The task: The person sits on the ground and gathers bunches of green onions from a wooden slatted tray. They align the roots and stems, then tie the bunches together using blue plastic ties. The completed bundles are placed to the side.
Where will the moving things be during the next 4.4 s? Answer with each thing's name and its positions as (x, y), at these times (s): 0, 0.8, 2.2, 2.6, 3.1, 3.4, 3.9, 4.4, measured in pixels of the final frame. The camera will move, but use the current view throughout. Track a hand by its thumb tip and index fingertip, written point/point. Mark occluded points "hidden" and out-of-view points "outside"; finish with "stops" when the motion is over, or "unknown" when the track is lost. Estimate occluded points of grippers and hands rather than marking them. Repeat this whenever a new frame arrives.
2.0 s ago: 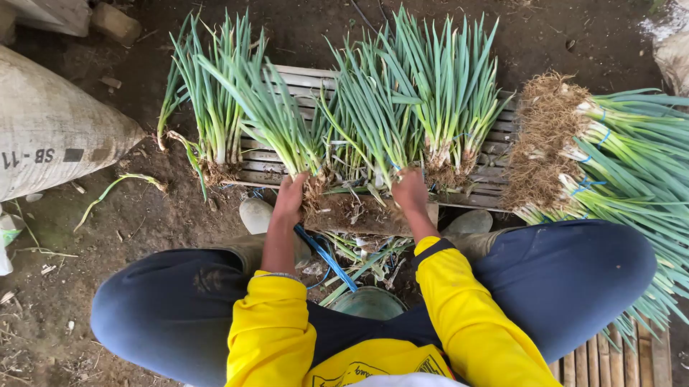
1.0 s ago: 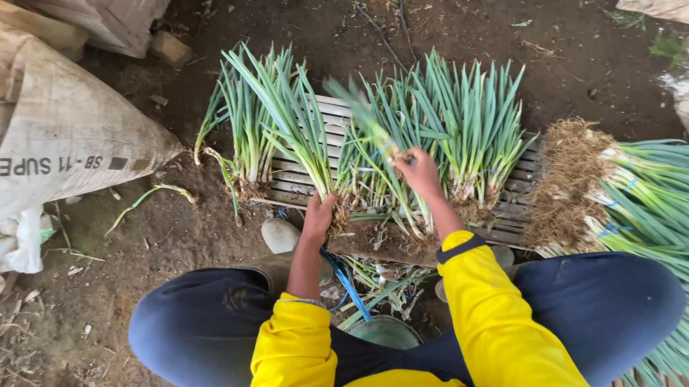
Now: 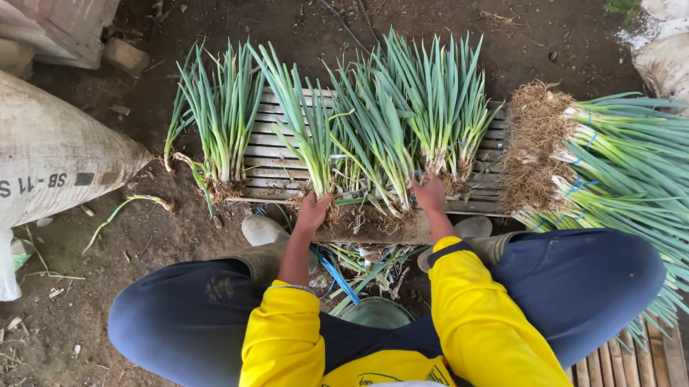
large bunch of green onions: (308, 140) (322, 139) (335, 137) (348, 157) (352, 155) (352, 156) (348, 158) (354, 160)
handful of long green onions: (422, 113) (422, 113) (404, 113) (394, 109) hidden hidden hidden hidden
blue plastic tie: (407, 192) (402, 164) (400, 164) (398, 192) (396, 226) (396, 226) (402, 227) hidden
left hand: (324, 195)/(329, 201) (337, 196)/(342, 205) (352, 201)/(338, 192) (370, 206)/(343, 209) (359, 197)/(343, 208) (356, 193)/(345, 207) (370, 218)/(360, 216) (373, 230)/(363, 219)
right hand: (412, 182)/(420, 178) (409, 166)/(410, 167) (408, 157)/(404, 169) (374, 162)/(381, 169) (353, 197)/(374, 189) (368, 188)/(372, 190) (365, 197)/(372, 202) (368, 187)/(374, 188)

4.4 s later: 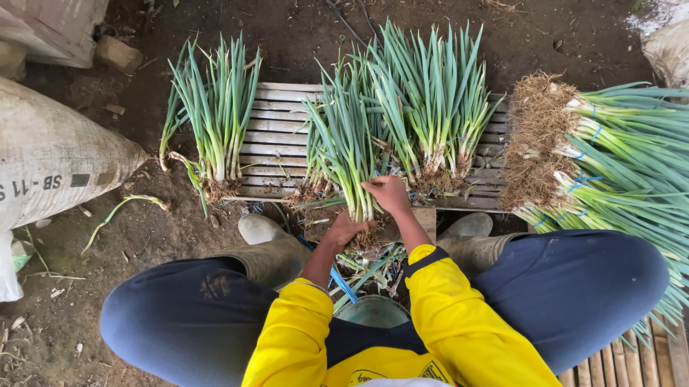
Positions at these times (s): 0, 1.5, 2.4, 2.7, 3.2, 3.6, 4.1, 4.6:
large bunch of green onions: (349, 156) (345, 156) (327, 159) (341, 161) (340, 161) (342, 161) (357, 139) (374, 148)
blue plastic tie: hidden hidden (403, 167) (417, 192) (385, 217) (380, 223) hidden hidden
left hand: (369, 227)/(359, 216) (361, 196)/(346, 207) (346, 195)/(324, 198) (366, 208)/(343, 208) (371, 214)/(342, 216) (365, 222)/(357, 218) (359, 222)/(356, 222) (377, 215)/(367, 222)
right hand: (363, 184)/(369, 184) (364, 216)/(371, 220) (403, 171)/(405, 175) (381, 191)/(392, 202) (356, 196)/(363, 198) (345, 195)/(362, 200) (351, 186)/(367, 193) (362, 191)/(371, 190)

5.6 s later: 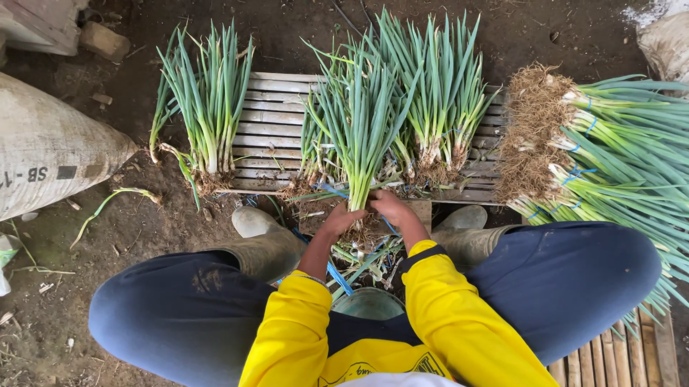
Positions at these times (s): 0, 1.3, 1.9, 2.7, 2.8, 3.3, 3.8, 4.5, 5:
large bunch of green onions: (362, 145) (362, 143) (370, 141) (374, 145) stops
blue plastic tie: (336, 191) (335, 195) (345, 194) (364, 194) (364, 195) (365, 198) (368, 199) stops
left hand: (375, 209)/(351, 202) (371, 204)/(352, 201) (382, 201)/(364, 198) (375, 208)/(367, 219) (368, 206)/(365, 214) (365, 203)/(366, 205) (362, 200)/(364, 198) (375, 201)/(371, 201) (369, 199)/(371, 189)
right hand: (365, 203)/(365, 196) (363, 194)/(370, 182) (371, 195)/(386, 177) (372, 201)/(371, 195) stops

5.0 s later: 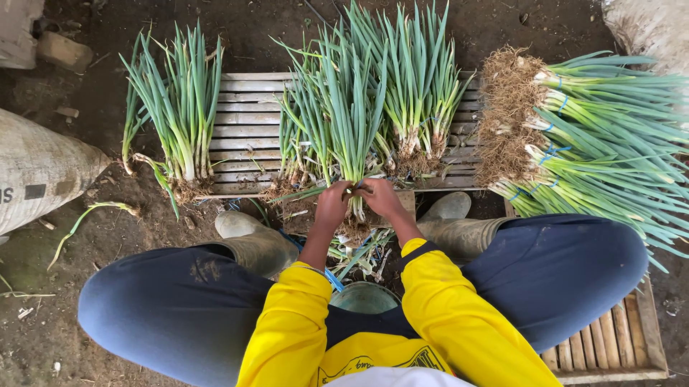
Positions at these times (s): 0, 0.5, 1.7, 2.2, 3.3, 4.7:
left hand: (351, 192)/(352, 181) (350, 191)/(350, 187) (348, 190)/(352, 191) (351, 190)/(354, 190) (341, 195)/(343, 196) (345, 186)/(346, 179)

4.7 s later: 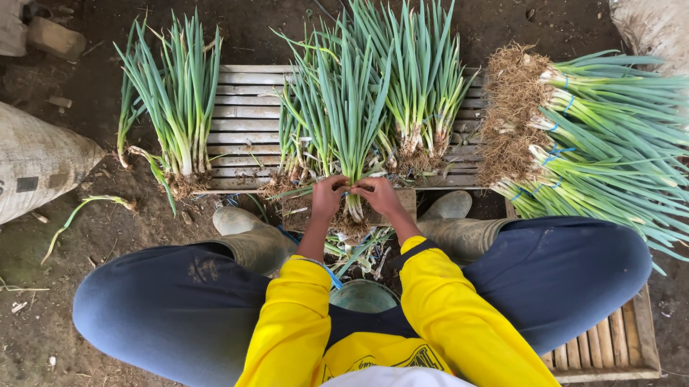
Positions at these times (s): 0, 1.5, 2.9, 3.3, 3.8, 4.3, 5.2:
right hand: (350, 190)/(351, 186) (354, 186)/(352, 186) (355, 186)/(355, 185) (352, 192)/(355, 187) (352, 192)/(351, 189) (351, 190)/(354, 189) (362, 181)/(364, 179)

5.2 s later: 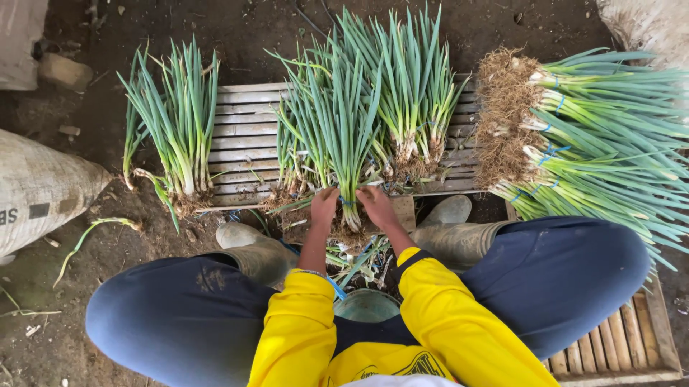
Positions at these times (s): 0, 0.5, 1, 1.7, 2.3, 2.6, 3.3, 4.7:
large bunch of green onions: (348, 148) (325, 145) (372, 136) (402, 146) (352, 150) (339, 163) (351, 168) (402, 142)
blue plastic tie: (348, 202) hidden hidden hidden hidden (340, 248) hidden (365, 220)
left hand: (338, 188)/(334, 188) (353, 189)/(321, 187) (381, 208)/(368, 190) (396, 210)/(374, 180) (359, 181)/(332, 145) (361, 180)/(338, 169) (347, 201)/(338, 192) (406, 168)/(379, 124)
right hand: (357, 191)/(360, 189) (356, 178)/(358, 176) (368, 181)/(386, 161) (384, 177)/(420, 154) (339, 199)/(368, 171) (375, 169)/(370, 170) (402, 93)/(397, 97) (380, 171)/(410, 145)

